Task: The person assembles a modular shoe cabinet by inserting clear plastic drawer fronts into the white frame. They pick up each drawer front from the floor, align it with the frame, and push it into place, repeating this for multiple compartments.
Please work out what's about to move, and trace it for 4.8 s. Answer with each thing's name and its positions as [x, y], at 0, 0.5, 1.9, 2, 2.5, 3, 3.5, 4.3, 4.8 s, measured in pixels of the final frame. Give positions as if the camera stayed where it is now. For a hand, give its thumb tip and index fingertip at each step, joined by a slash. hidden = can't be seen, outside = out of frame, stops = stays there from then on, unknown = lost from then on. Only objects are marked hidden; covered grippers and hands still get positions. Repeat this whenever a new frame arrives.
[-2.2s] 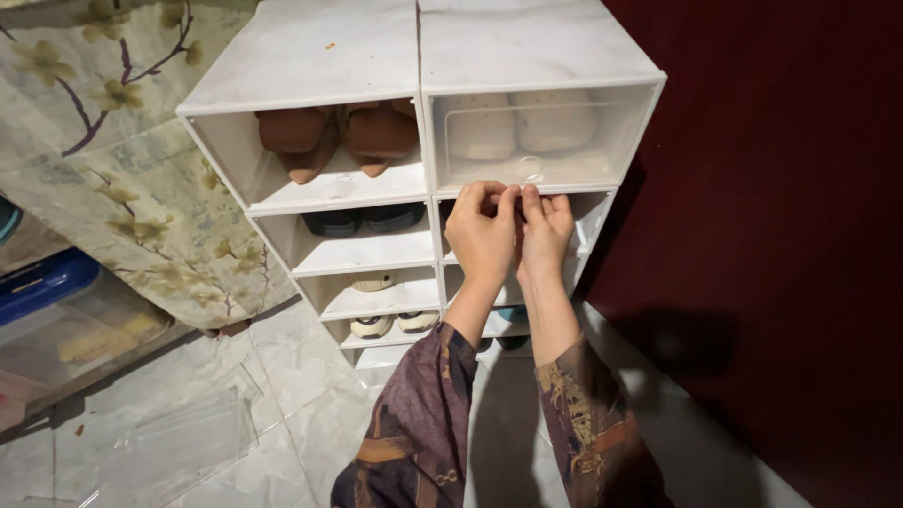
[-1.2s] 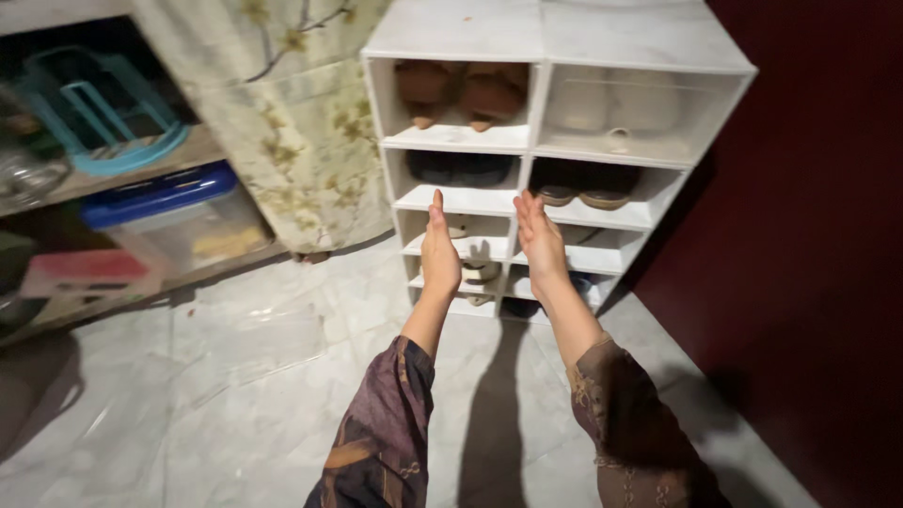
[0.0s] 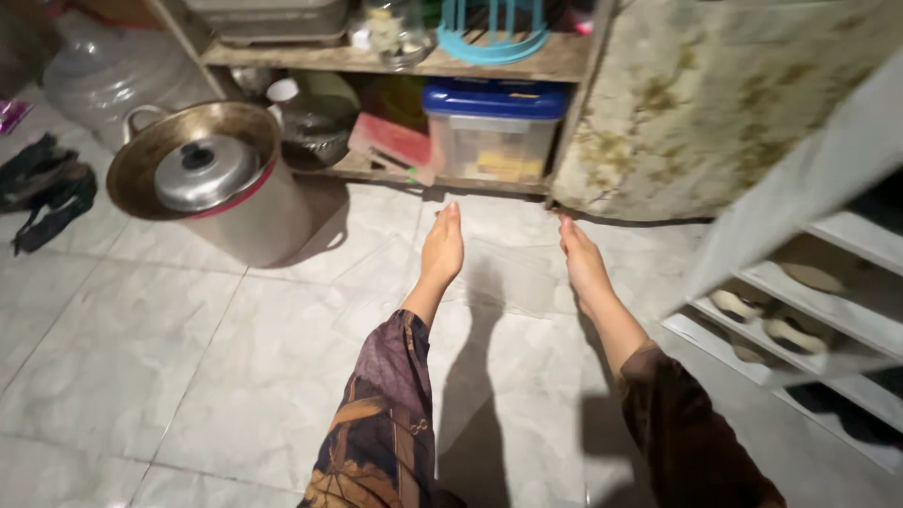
clear plastic drawer front: [473, 278] [462, 273] [457, 275] [456, 275] [417, 269] [498, 251] [613, 257] [828, 312] [863, 325]
left hand: [452, 208]/[451, 205] [424, 292]/[420, 292] [435, 291]/[438, 294] [429, 289]/[431, 292] [375, 284]/[376, 280] [451, 271]/[454, 265] [549, 267]/[550, 265] [725, 310]/[729, 289] [758, 315]/[762, 295]
right hand: [566, 224]/[559, 225] [455, 317]/[458, 298] [470, 310]/[463, 283] [472, 310]/[468, 283] [474, 304]/[484, 279] [549, 271]/[555, 261] [679, 294]/[670, 292] outside outside

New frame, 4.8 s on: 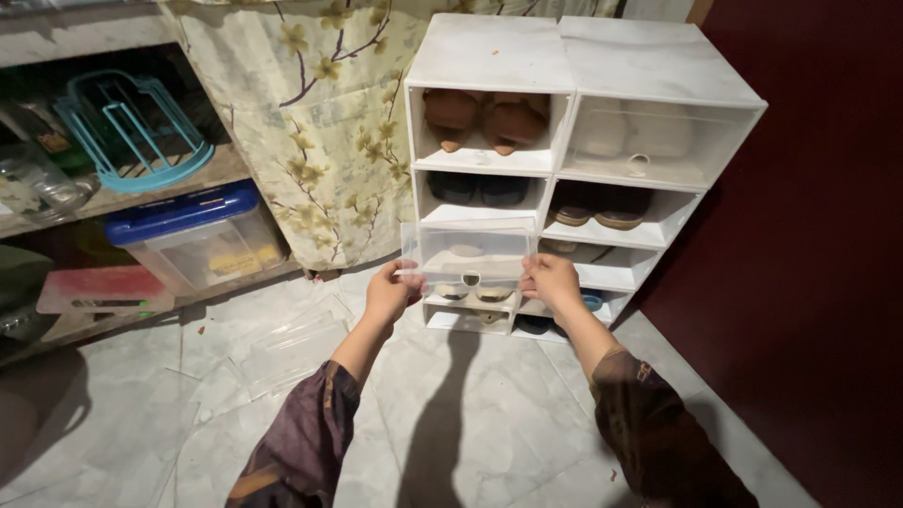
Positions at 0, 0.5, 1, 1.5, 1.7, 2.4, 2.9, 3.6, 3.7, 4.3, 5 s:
clear plastic drawer front: [468, 255] [470, 214] [464, 171] [476, 141] [480, 132] [486, 129] [476, 125] [488, 127] [487, 127] [487, 129] [494, 122]
left hand: [417, 281]/[415, 266] [417, 239]/[410, 221] [408, 199]/[394, 172] [413, 157]/[399, 126] [415, 148]/[399, 115] [421, 141]/[406, 110] [416, 130]/[404, 106] [408, 130]/[408, 113] [409, 135]/[410, 119] [415, 126]/[411, 108] [413, 120]/[409, 104]
right hand: [525, 260]/[521, 266] [532, 205]/[546, 185] [529, 151]/[542, 147] [544, 121]/[591, 95] [549, 117]/[596, 88] [555, 112]/[582, 79] [516, 119]/[531, 81] [416, 172]/[413, 104] [417, 171]/[412, 110] [408, 148]/[419, 85] [405, 93]/[414, 72]

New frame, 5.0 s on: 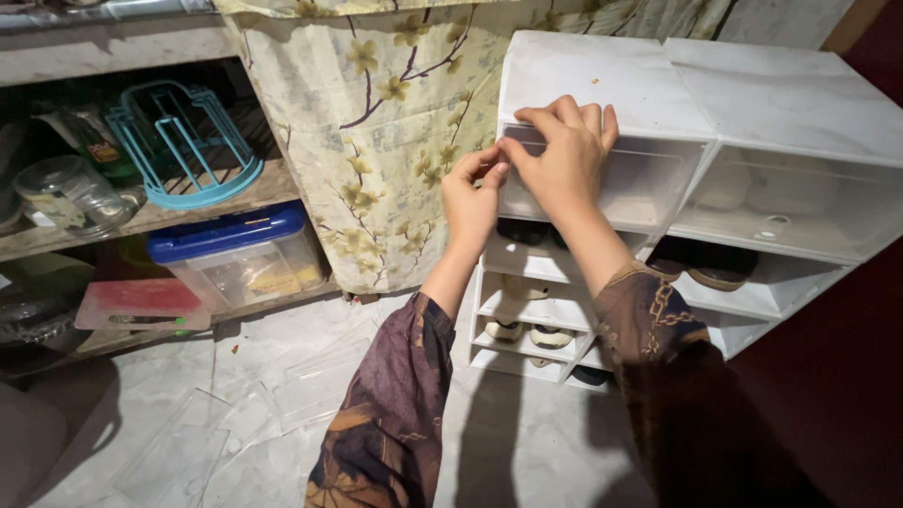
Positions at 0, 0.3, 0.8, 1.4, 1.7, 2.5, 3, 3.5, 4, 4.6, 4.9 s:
left hand: [503, 166]/[500, 148] [499, 180]/[505, 156] [489, 190]/[500, 164] [500, 155]/[502, 110] [505, 151]/[515, 115] [508, 147]/[515, 115] [508, 146]/[516, 110] [499, 164]/[501, 123] [506, 212]/[496, 182] [504, 209]/[496, 186] [502, 208]/[497, 190]
right hand: [505, 142]/[517, 120] [497, 146]/[532, 121] [496, 199]/[519, 144] [503, 197]/[520, 154] [504, 194]/[525, 151] [508, 167]/[525, 138] [507, 180]/[525, 145] [551, 211]/[574, 184] [654, 233]/[669, 241] [595, 236]/[619, 243] [515, 209]/[514, 207]

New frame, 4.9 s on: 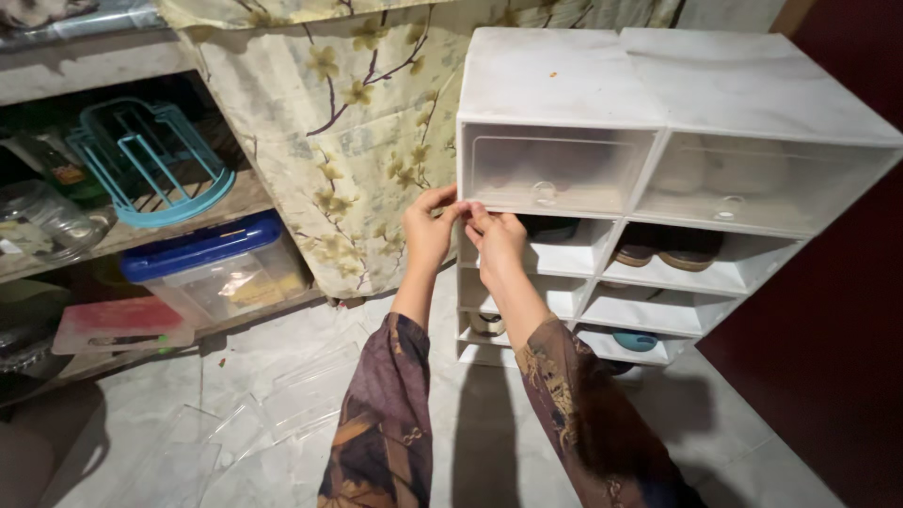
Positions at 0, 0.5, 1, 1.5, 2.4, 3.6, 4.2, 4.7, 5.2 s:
left hand: [463, 205]/[456, 186] [465, 201]/[459, 187] [460, 198]/[459, 187] [458, 199]/[458, 188] [524, 212]/[519, 209] [507, 223]/[509, 221] [293, 331]/[311, 333] [158, 489]/[177, 482] outside
right hand: [477, 205]/[476, 202] [479, 202]/[479, 199] [471, 202]/[476, 196] [473, 203]/[476, 199] [552, 209]/[558, 207] [544, 221]/[544, 218] [437, 307]/[424, 310] [309, 415]/[313, 417] outside/[234, 505]

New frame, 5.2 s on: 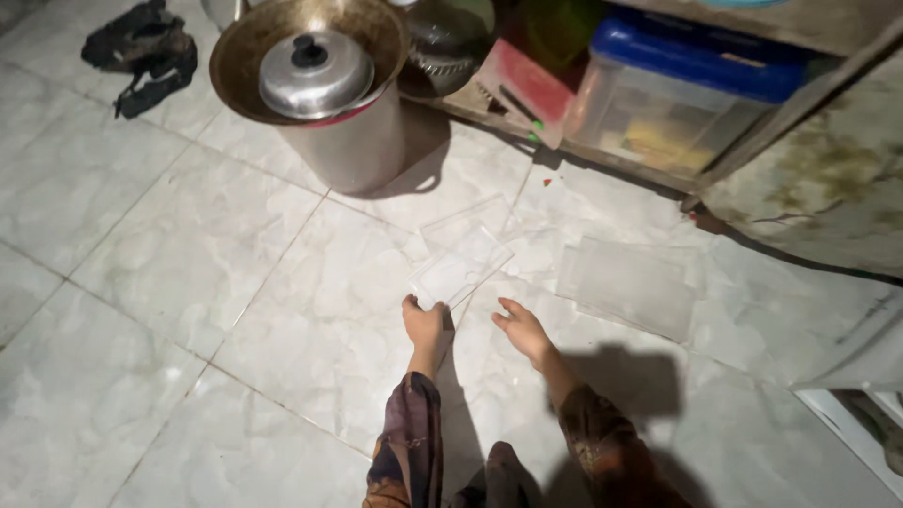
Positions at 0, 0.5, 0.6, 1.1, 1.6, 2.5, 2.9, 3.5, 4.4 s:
clear plastic drawer front: [461, 268] [471, 269] [478, 267] [627, 280] [862, 328] outside outside outside outside
left hand: [441, 300]/[409, 291] [440, 281]/[432, 276] [443, 278]/[440, 272] [559, 264]/[562, 254] [774, 275]/[775, 253] outside outside outside outside
right hand: [495, 315]/[500, 300] [499, 310]/[509, 294] [514, 305]/[528, 288] [707, 302]/[737, 280] outside outside unknown

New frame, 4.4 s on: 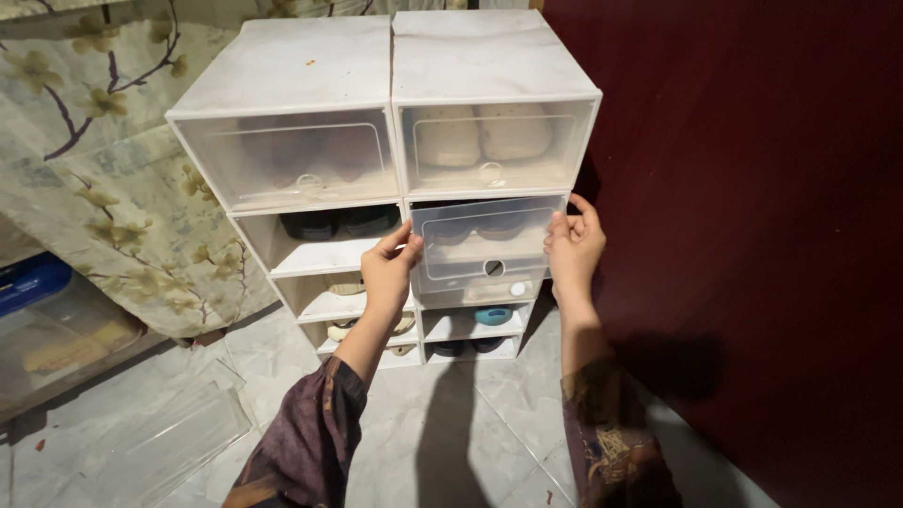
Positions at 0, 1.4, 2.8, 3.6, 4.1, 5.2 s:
left hand: [420, 239]/[412, 222] [412, 222]/[406, 220] [411, 220]/[404, 217] [416, 266]/[396, 238] [417, 264]/[404, 240] [418, 257]/[408, 251]
right hand: [555, 213]/[565, 197] [418, 241]/[422, 215] [418, 236]/[421, 209] [523, 247]/[535, 234] [548, 251]/[554, 242] [439, 260]/[453, 249]

